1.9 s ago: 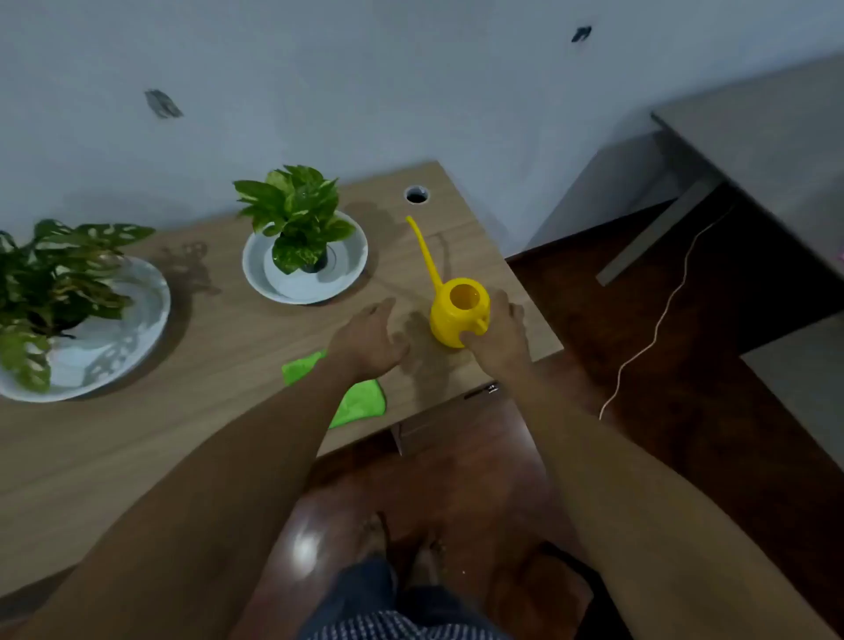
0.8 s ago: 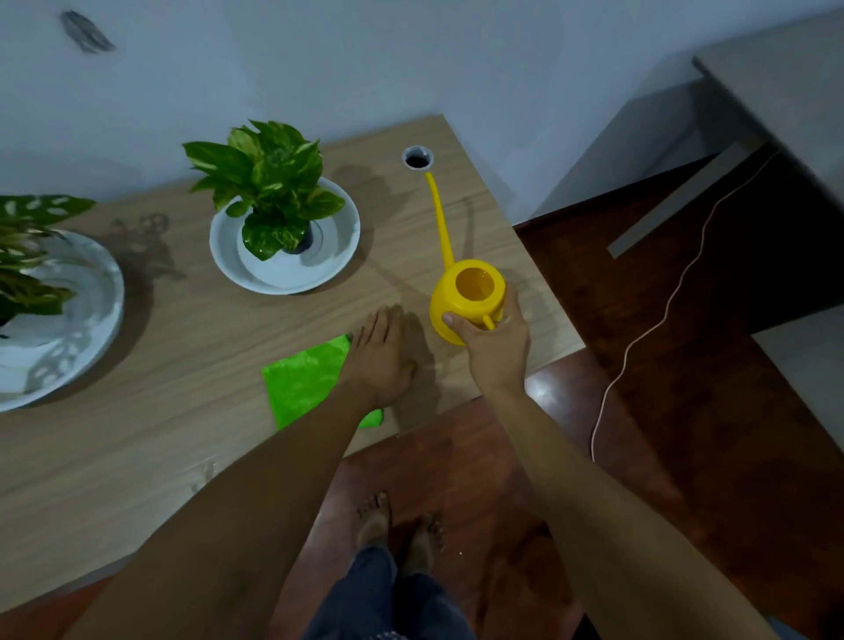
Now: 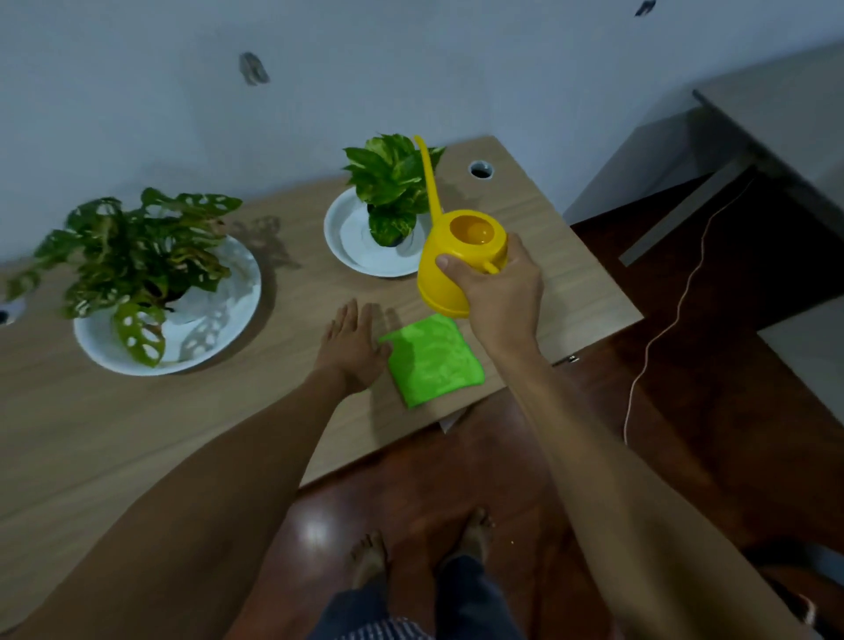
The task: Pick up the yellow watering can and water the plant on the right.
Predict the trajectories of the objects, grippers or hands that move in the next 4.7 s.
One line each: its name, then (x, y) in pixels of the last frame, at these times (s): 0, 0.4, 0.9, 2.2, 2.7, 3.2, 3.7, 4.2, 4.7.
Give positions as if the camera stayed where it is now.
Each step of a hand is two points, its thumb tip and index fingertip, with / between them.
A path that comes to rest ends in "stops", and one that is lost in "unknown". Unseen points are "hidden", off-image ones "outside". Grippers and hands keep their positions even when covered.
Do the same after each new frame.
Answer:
yellow watering can: (459, 259) (417, 263) (409, 252) (428, 232) (425, 247) (438, 229) (409, 230) (440, 232) (416, 206)
left hand: (390, 341)/(365, 302) (365, 362)/(350, 330) (365, 376)/(351, 340) stops
right hand: (440, 255)/(478, 241) (394, 249)/(438, 243) (379, 222)/(430, 221) (406, 195)/(456, 214) (400, 209)/(447, 205) (412, 189)/(470, 210) (387, 190)/(439, 201) (408, 190)/(480, 194) (393, 161)/(456, 184)

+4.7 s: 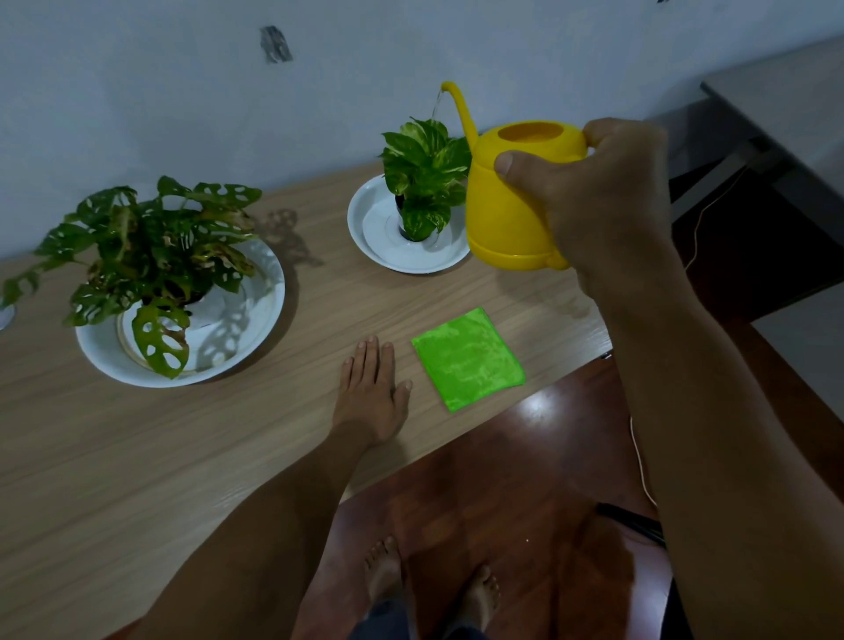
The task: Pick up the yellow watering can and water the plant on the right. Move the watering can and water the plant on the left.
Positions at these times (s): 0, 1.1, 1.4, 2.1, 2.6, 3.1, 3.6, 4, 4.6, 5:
yellow watering can: (520, 194) (523, 198) (504, 200) (524, 195) (514, 224) (530, 219) (498, 240) (448, 255) (256, 372) (203, 329)
left hand: (405, 382)/(384, 346) (405, 382)/(384, 345) (405, 381)/(384, 345) (404, 383)/(384, 346) (404, 383)/(384, 346) (404, 383)/(384, 345) (402, 383)/(383, 345) (339, 403)/(314, 373) (257, 459)/(215, 430) (254, 461)/(213, 433)
right hand: (500, 142)/(566, 168) (507, 142)/(570, 171) (486, 151)/(552, 176) (512, 135)/(571, 169) (496, 176)/(537, 183) (513, 175)/(560, 197) (488, 205)/(523, 212) (437, 233)/(470, 225) (213, 348)/(258, 332) (124, 308)/(215, 266)

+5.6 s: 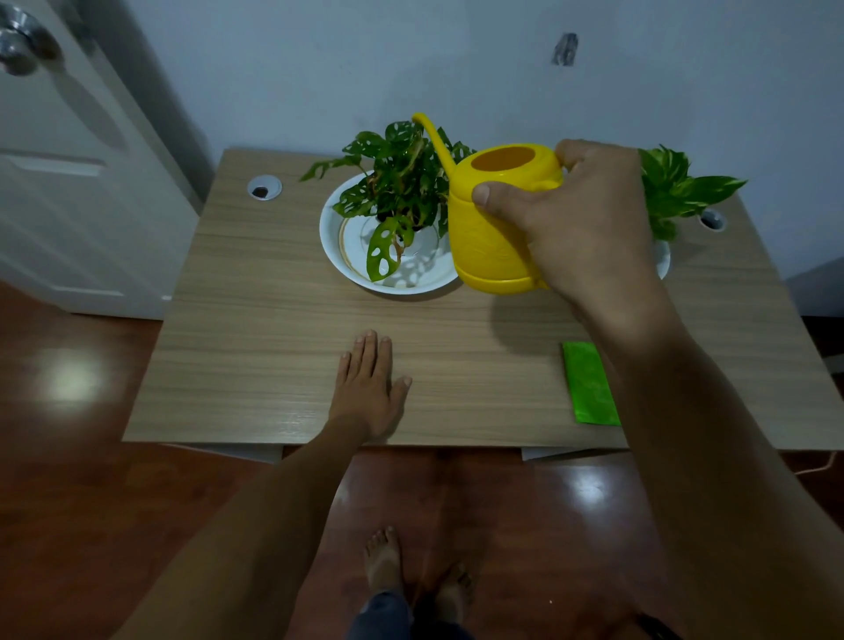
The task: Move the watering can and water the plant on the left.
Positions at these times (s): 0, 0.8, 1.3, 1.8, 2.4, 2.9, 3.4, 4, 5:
yellow watering can: (501, 218) (554, 226) (514, 228) (557, 245) (534, 245) (558, 250) (573, 254) (526, 241) (565, 238)
left hand: (403, 373)/(381, 336) (404, 373)/(381, 337) (403, 374)/(381, 338) (404, 374)/(381, 337) (403, 374)/(381, 338) (403, 374)/(381, 337) (403, 374)/(381, 338) (403, 374)/(381, 338) (470, 364)/(449, 324)
right hand: (478, 173)/(531, 170) (521, 178)/(585, 187) (490, 178)/(570, 175) (531, 197)/(606, 193) (507, 199)/(588, 191) (537, 206)/(607, 192) (554, 210)/(620, 195) (508, 200)/(570, 190) (574, 216)/(590, 201)

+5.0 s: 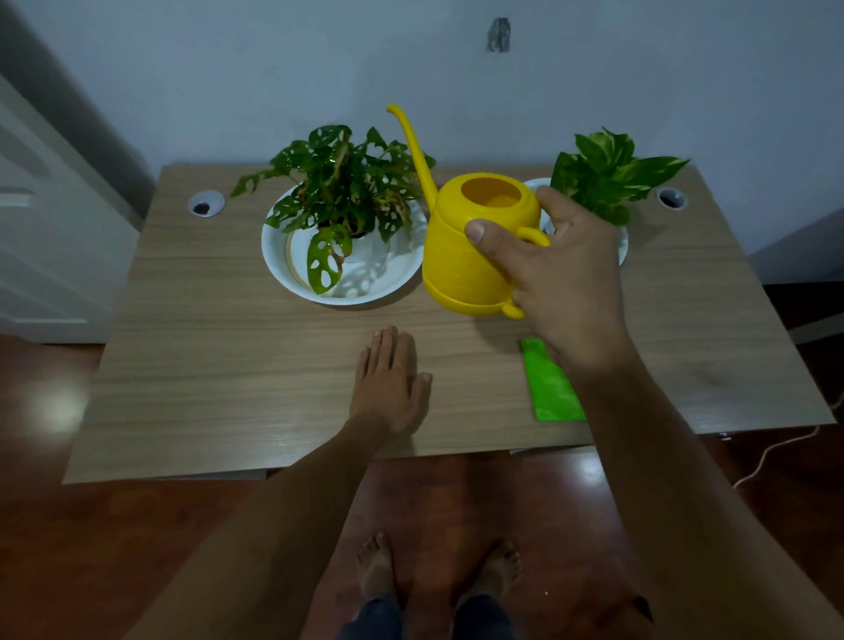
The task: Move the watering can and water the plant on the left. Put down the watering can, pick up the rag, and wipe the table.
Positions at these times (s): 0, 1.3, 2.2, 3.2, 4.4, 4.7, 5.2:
yellow watering can: (477, 243) (757, 340) (732, 348) stops
green folded rag: (554, 383) (554, 383) (554, 383) (570, 379) (475, 312) (466, 309) (472, 265)
left hand: (423, 371)/(400, 332) (694, 373)/(653, 328) (678, 374)/(651, 335) (534, 364)/(527, 343) (440, 319)/(446, 296) (423, 338)/(417, 314) (430, 350)/(410, 311)
right hand: (474, 221)/(494, 202) (792, 353)/(826, 327) (759, 355)/(794, 343) (599, 361)/(593, 347) (506, 312)/(503, 290) (458, 308)/(464, 283) (445, 268)/(468, 245)

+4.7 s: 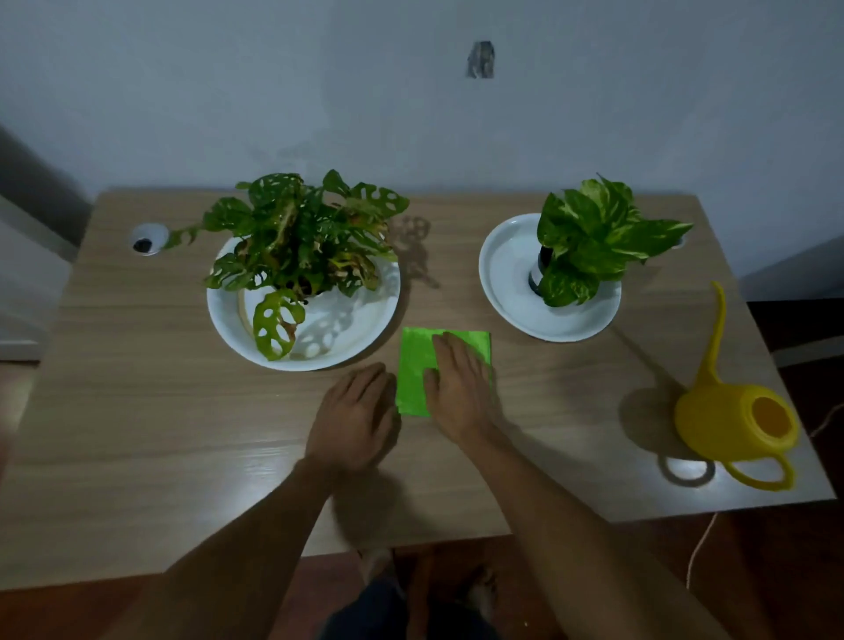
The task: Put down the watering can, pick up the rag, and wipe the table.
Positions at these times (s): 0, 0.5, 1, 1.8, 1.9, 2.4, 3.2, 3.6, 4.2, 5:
green folded rag: (440, 371) (448, 313) (456, 339) (465, 216) (467, 216) (407, 212) (426, 353) (432, 308) (287, 421) (174, 290)
left hand: (391, 409)/(385, 377) (399, 420)/(378, 372) (403, 416)/(383, 370) (411, 391)/(395, 351) (411, 391)/(395, 351) (414, 389)/(395, 349) (365, 426)/(351, 389) (342, 451)/(326, 413) (192, 447)/(168, 414) (133, 423)/(104, 395)
right hand: (431, 373)/(439, 341) (418, 320)/(445, 291) (430, 351)/(439, 318) (438, 219)/(465, 202) (444, 211)/(475, 201) (384, 231)/(369, 214) (401, 364)/(396, 334) (406, 312)/(410, 286) (254, 429)/(273, 386) (153, 289)/(176, 258)

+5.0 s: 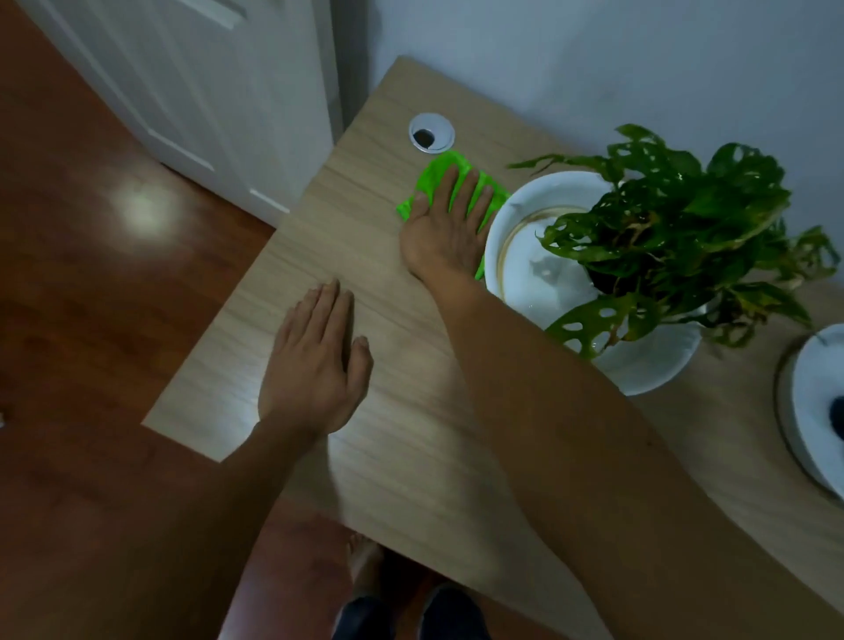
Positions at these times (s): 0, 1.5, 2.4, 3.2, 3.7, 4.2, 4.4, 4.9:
green folded rag: (454, 211) (617, 441) (805, 534) outside outside (774, 573) (774, 528) (628, 540)
left hand: (358, 338)/(339, 290) (420, 395)/(411, 339) (731, 541)/(730, 480) (825, 576)/(820, 516) (826, 578)/(820, 517) (704, 552)/(694, 487) (640, 533)/(635, 468) (575, 519)/(562, 451)
right hand: (427, 197)/(460, 173) (580, 455)/(580, 410) (773, 526)/(784, 485) outside outside (738, 580)/(745, 529) (742, 506)/(764, 473) (586, 561)/(586, 502)

